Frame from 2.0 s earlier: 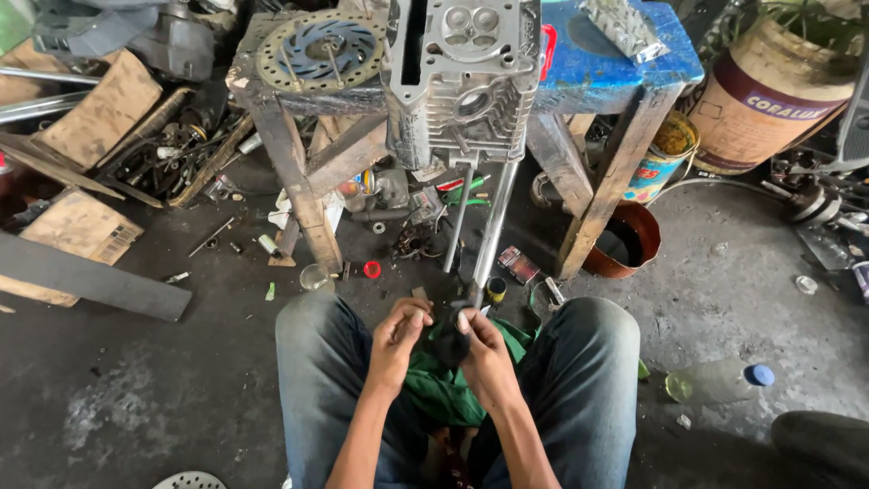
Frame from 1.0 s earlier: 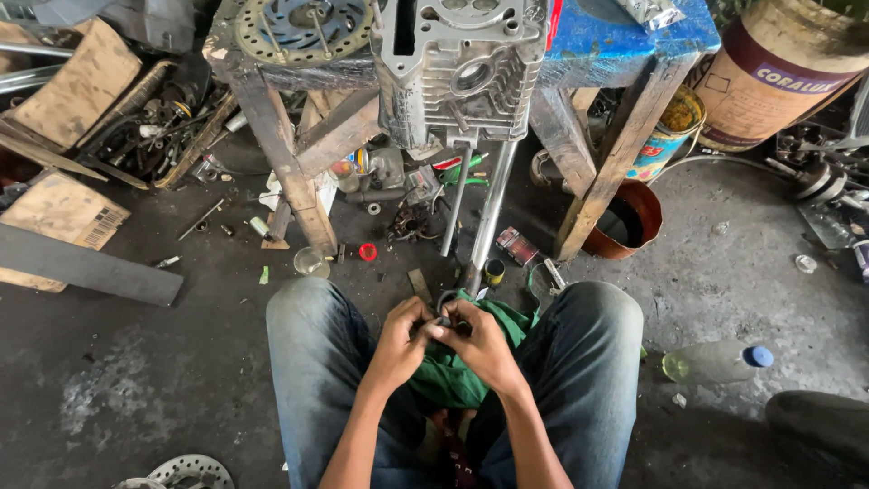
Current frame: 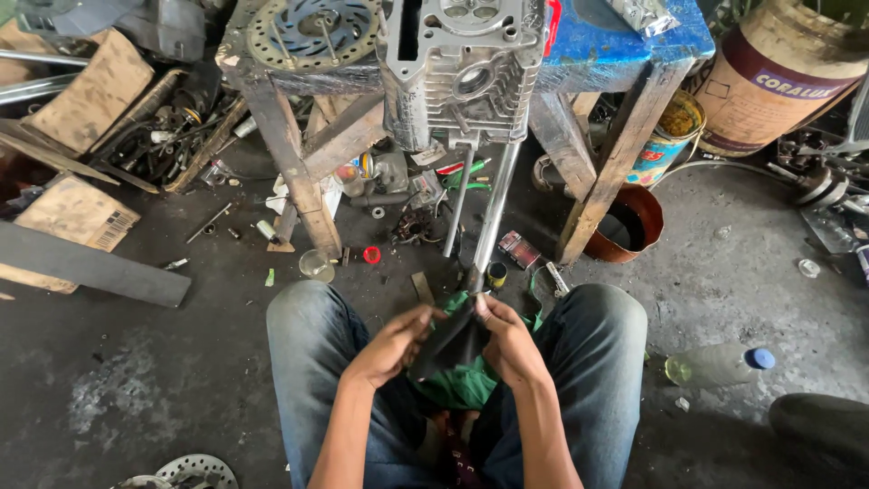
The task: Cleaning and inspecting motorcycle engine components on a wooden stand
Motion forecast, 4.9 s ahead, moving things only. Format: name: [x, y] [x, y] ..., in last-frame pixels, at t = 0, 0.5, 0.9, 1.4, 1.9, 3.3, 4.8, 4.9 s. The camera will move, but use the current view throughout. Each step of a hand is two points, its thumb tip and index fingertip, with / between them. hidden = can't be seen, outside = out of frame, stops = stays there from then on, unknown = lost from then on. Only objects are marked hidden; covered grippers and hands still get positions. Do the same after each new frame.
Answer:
small black cloth: [449, 341] [447, 316] [422, 300] [469, 315] [484, 353] [487, 335] [460, 300] [456, 317]
left hand: [432, 313]/[448, 315] [423, 299]/[424, 297] [419, 304]/[404, 285] [478, 343]/[481, 326] [481, 357]/[488, 347] [482, 338]/[483, 345] [449, 289]/[463, 309] [447, 295]/[461, 307]
right hand: [473, 297]/[461, 296] [457, 308]/[468, 291] [501, 283]/[496, 269] [575, 282]/[533, 257] [581, 281]/[533, 259] [542, 290]/[513, 260] [581, 292]/[532, 254] [585, 290]/[537, 251]

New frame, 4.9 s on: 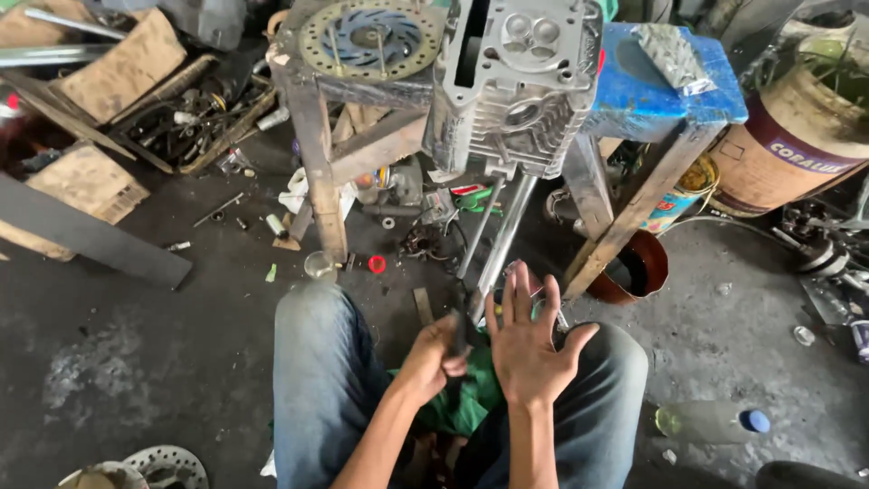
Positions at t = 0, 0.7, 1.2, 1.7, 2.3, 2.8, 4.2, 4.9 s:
small black cloth: [459, 340] [471, 319] [454, 325] [462, 323] [465, 327] [464, 289] [457, 279] [422, 276]
left hand: [452, 316]/[464, 330] [481, 337]/[481, 319] [444, 324]/[465, 340] [471, 329]/[466, 317] [465, 327]/[474, 321] [468, 289]/[482, 305] [466, 277]/[474, 276] [410, 266]/[436, 279]
right hand: [594, 327]/[550, 283] [572, 324]/[521, 276] [526, 333]/[490, 291] [526, 329]/[498, 293] [529, 334]/[501, 299] [549, 309]/[517, 280] [525, 295]/[495, 257] [566, 296]/[525, 257]

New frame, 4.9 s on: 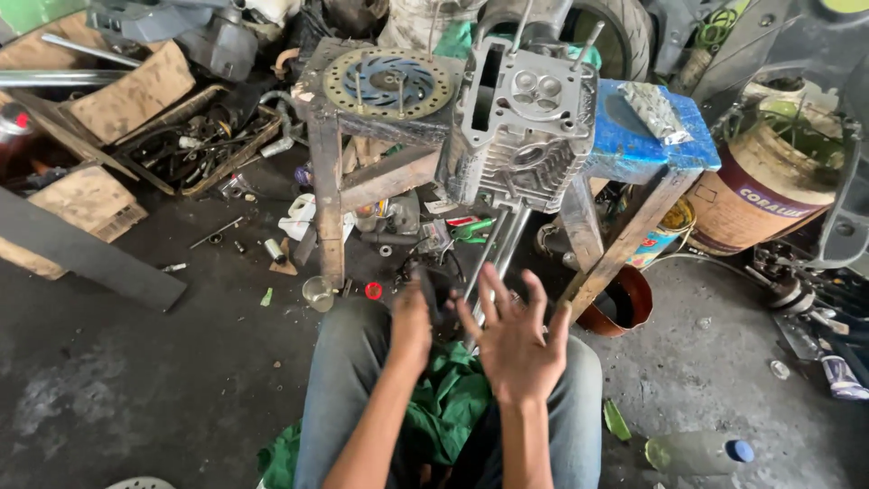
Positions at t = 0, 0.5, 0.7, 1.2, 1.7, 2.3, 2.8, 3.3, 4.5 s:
small black cloth: [428, 292] [476, 317] [468, 315] [473, 315] [440, 299] [454, 306] [461, 304] [454, 294] [455, 303]
left hand: [418, 282]/[441, 295] [493, 324]/[495, 319] [478, 318]/[465, 308] [482, 320]/[482, 315] [429, 280]/[446, 295] [438, 313]/[438, 309] [453, 310]/[459, 316] stops
right hand: [566, 311]/[530, 274] [562, 321]/[538, 273] [547, 316]/[517, 270] [554, 317]/[520, 275] [548, 318]/[505, 274] [579, 320]/[542, 277] [523, 320]/[494, 275] [515, 321]/[487, 283] [513, 321]/[482, 284]

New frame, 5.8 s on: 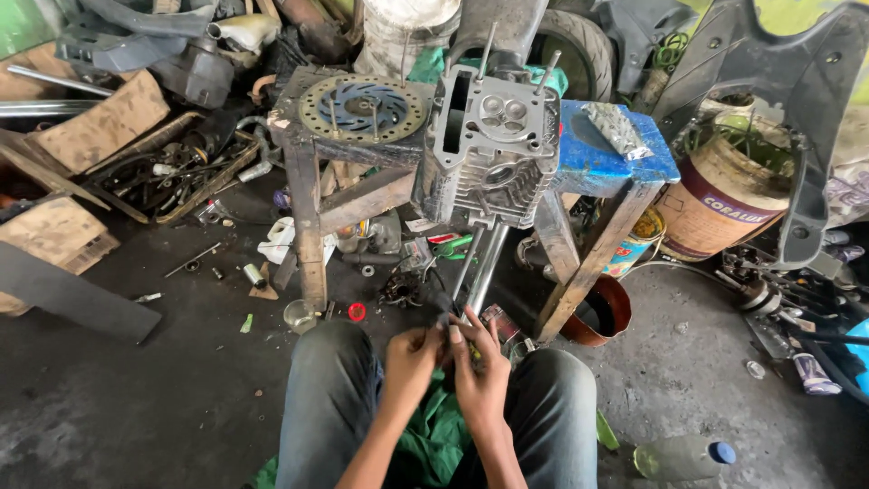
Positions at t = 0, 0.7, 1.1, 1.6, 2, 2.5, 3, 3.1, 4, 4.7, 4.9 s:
small black cloth: [447, 330] [466, 327] [448, 331] [463, 331] [446, 323] [450, 338] [460, 336] [451, 320] [449, 324] [450, 327] [429, 301]
left hand: [439, 333]/[440, 355] [475, 348]/[475, 352] [445, 334]/[449, 336] [454, 339]/[460, 345] [434, 322]/[443, 333] [447, 351]/[456, 350] [453, 342]/[462, 343] [447, 334]/[456, 332] [454, 334]/[455, 356] [438, 314]/[448, 317] [415, 305]/[427, 306]
right hand: [453, 337]/[449, 327] [535, 338]/[489, 292] [488, 344]/[458, 298] [487, 346]/[490, 297] [480, 346]/[478, 301] [482, 347]/[482, 301] [486, 350]/[486, 301] [483, 348]/[480, 299] [517, 329]/[466, 291] [477, 335]/[461, 300] [427, 359]/[417, 317]

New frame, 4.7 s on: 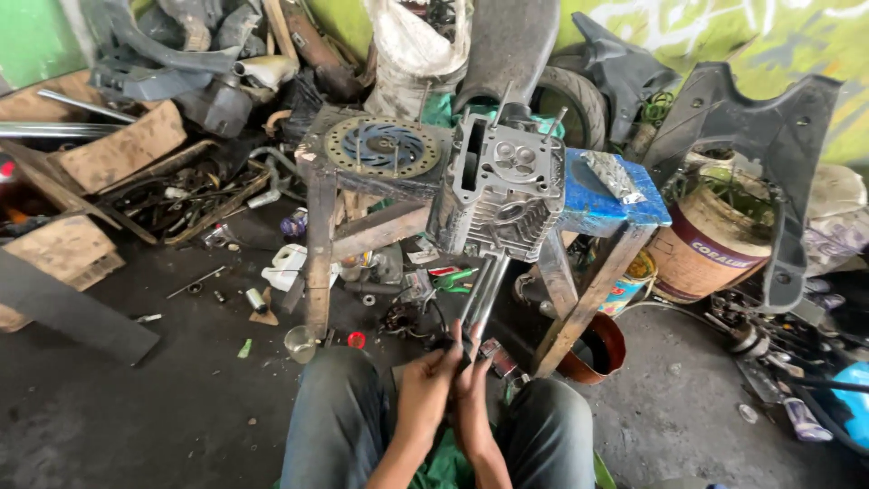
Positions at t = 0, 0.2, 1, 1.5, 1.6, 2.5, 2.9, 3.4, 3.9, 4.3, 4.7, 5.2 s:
small black cloth: [455, 350] [434, 325] [439, 336] [570, 103] [535, 102] [543, 127] [530, 131] [522, 123] [534, 135] [532, 132] [514, 135] [508, 160]
left hand: [444, 337]/[453, 341] [421, 328]/[432, 330] [429, 337]/[433, 348] [422, 327]/[438, 326] [415, 298]/[431, 298] [455, 159]/[448, 122] [502, 216]/[445, 155] [503, 218]/[456, 157] [514, 210]/[489, 145] [519, 213]/[477, 157] [509, 228]/[476, 155] [507, 217]/[474, 148]
right hand: [481, 359]/[465, 326] [430, 382]/[422, 339] [441, 377]/[439, 360] [548, 147]/[549, 135] [513, 152]/[519, 133] [511, 181]/[509, 163] [521, 182]/[515, 158] [510, 169]/[503, 145] [516, 173]/[502, 162] [522, 173]/[517, 160] [500, 164]/[506, 140] [506, 183]/[504, 167]

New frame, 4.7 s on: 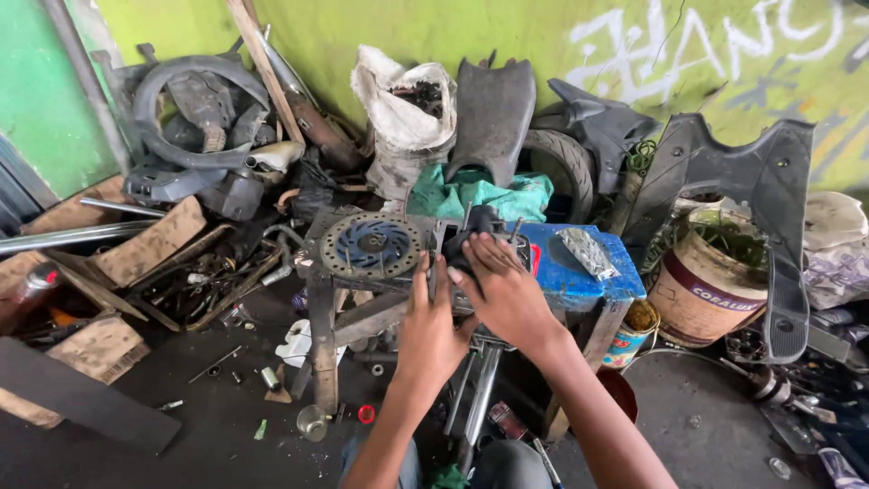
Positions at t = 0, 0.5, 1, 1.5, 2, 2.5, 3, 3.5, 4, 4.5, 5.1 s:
small black cloth: [468, 244] [467, 264] [468, 234] [475, 241] [515, 274] [482, 221] [481, 221] [466, 318] [532, 248] [513, 258] [511, 264]
left hand: [478, 317]/[441, 257] [473, 310]/[436, 257] [475, 315]/[442, 262] [469, 315]/[435, 259] [477, 319]/[416, 258] [480, 319]/[416, 266] [477, 317]/[418, 268] [466, 319]/[404, 266] [473, 340]/[476, 294] [458, 348]/[462, 299] [451, 355]/[459, 303]
right hand: [458, 272]/[463, 247] [465, 287]/[465, 269] [467, 255]/[473, 240] [462, 270]/[473, 245] [526, 281]/[521, 278] [479, 248]/[478, 222] [462, 248]/[472, 228] [483, 347]/[476, 333] [528, 277]/[516, 262] [508, 302]/[498, 283] [517, 294]/[514, 280]

